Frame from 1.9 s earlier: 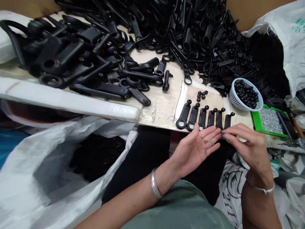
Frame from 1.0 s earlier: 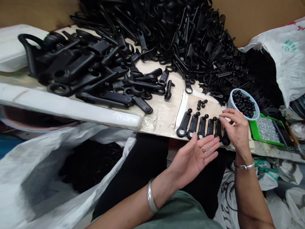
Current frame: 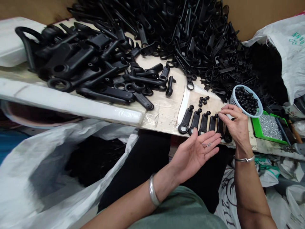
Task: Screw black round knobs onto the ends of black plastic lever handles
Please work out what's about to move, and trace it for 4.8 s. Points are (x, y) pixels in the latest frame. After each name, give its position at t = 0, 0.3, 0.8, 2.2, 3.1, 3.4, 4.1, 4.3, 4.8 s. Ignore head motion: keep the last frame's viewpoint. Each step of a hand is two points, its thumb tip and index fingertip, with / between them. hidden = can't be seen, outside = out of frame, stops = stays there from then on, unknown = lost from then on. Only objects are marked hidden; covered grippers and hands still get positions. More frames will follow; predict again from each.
handful of small silver screws: (207, 145) (207, 145) (207, 145) (201, 143) (200, 138) (198, 137) (197, 136) (198, 138) (195, 139)
left hand: (196, 128)/(215, 131) (197, 128)/(215, 131) (197, 128)/(215, 131) (193, 126)/(212, 129) (190, 124)/(207, 125) (186, 123)/(205, 124) (185, 121)/(203, 122) (187, 122)/(205, 122) (187, 124)/(205, 123)
right hand: (220, 113)/(218, 113) (220, 112)/(218, 113) (221, 114)/(218, 115) (218, 143)/(212, 140) (219, 130)/(216, 126) (213, 110)/(210, 110) (208, 131)/(206, 130) (205, 136)/(203, 135) (211, 118)/(208, 119)

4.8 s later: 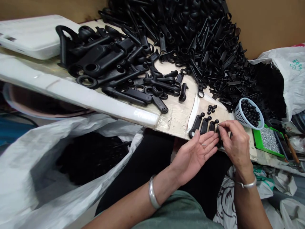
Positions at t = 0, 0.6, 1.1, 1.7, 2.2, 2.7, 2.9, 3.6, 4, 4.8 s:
left hand: (198, 130)/(213, 131) (196, 128)/(210, 131) (196, 129)/(213, 130) (202, 133)/(213, 133) (204, 134)/(215, 134) (221, 154)/(223, 147) (225, 164)/(234, 156) (219, 150)/(230, 146) (224, 150)/(231, 146) (224, 155)/(233, 152)
right hand: (221, 127)/(218, 128) (216, 118)/(211, 120) (210, 147)/(201, 143) (211, 116)/(208, 115) (205, 113)/(203, 113) (264, 146)/(263, 143) (265, 162)/(266, 157) (229, 150)/(227, 141) (230, 150)/(227, 142) (231, 154)/(227, 148)

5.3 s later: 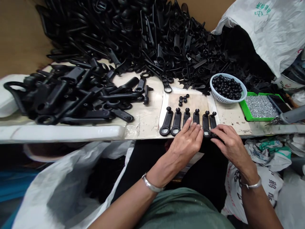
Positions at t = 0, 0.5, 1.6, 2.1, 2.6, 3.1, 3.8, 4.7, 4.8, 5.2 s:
grey electric screwdriver: (294, 116) (294, 116) (294, 116) (294, 116) outside (277, 95) (251, 76) (243, 72) (240, 74) (243, 69)
left hand: (198, 136)/(203, 130) (200, 139)/(207, 133) (201, 140)/(209, 134) (208, 139)/(216, 131) (206, 140)/(218, 133) (208, 145)/(219, 132) (210, 143)/(219, 132) (210, 144)/(219, 132) (211, 144)/(219, 132) (212, 145)/(220, 132)
right hand: (213, 139)/(210, 131) (213, 139)/(209, 133) (213, 139)/(208, 134) (215, 139)/(213, 120) outside (295, 104)/(268, 86) (231, 76)/(242, 76) (223, 84)/(232, 85) (223, 85)/(229, 91) (217, 90)/(223, 85)

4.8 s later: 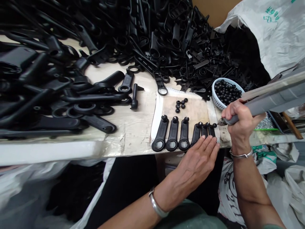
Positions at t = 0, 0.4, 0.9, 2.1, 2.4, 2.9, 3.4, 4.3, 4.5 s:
grey electric screwdriver: (269, 101) (271, 95) (277, 103) (260, 99) (255, 96) (282, 106) (267, 99) (259, 102) (261, 101)
left hand: (210, 157)/(219, 144) (211, 157)/(220, 144) (214, 154)/(219, 143) (213, 154)/(219, 143) (213, 154)/(219, 143) (215, 151)/(219, 143) stops
right hand: (234, 100)/(240, 107) (226, 104)/(233, 98) (240, 102)/(252, 92) (220, 102)/(229, 101) (213, 107)/(224, 104) (241, 101)/(255, 91) (221, 97)/(233, 93) (219, 103)/(227, 97) (221, 104)/(231, 93)

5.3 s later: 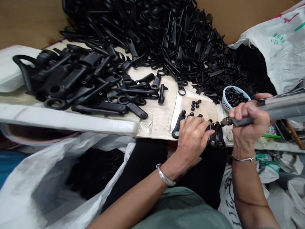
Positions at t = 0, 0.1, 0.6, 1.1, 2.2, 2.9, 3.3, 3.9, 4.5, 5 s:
grey electric screwdriver: (273, 111) (275, 115) (276, 121) (272, 121) (255, 99) (254, 87) (286, 122) (292, 147) (303, 148) (292, 164)
bunch of three black lever handles: (214, 135) (214, 135) (214, 135) (214, 135) (214, 135) (214, 135) (214, 135) (215, 138) (221, 138) (214, 141)
left hand: (213, 128)/(211, 125) (215, 128)/(213, 126) (213, 127)/(213, 132) (214, 132)/(214, 130) (207, 141)/(211, 137) (207, 143)/(210, 137) (213, 141)/(211, 134) (223, 129)/(219, 126) (226, 124)/(220, 125) (221, 122)/(215, 126)
right hand: (249, 107)/(259, 97) (253, 109)/(263, 99) (255, 114)/(269, 103) (248, 112)/(261, 103) (224, 102)/(233, 98) (217, 102)/(221, 100) (266, 113)/(274, 109) (268, 137)/(280, 133) (279, 136)/(288, 135) (289, 147)/(300, 147)

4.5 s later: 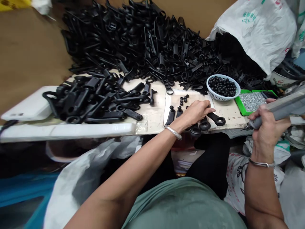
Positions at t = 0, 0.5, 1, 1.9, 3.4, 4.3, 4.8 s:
grey electric screwdriver: (280, 110) (271, 127) (269, 115) hidden hidden hidden hidden
bunch of three black lever handles: (206, 121) (200, 121) (190, 114) (161, 126) (154, 133) hidden hidden
left hand: (213, 109)/(208, 112) (205, 107)/(201, 112) (181, 88)/(180, 94) (126, 107)/(134, 103) (138, 108)/(140, 111) (116, 153)/(120, 155) (187, 135)/(188, 119)
right hand: (259, 105)/(267, 102) (268, 113)/(276, 110) (239, 136)/(267, 124) (166, 155)/(168, 134) (155, 148)/(161, 130) (242, 108)/(243, 103) unknown

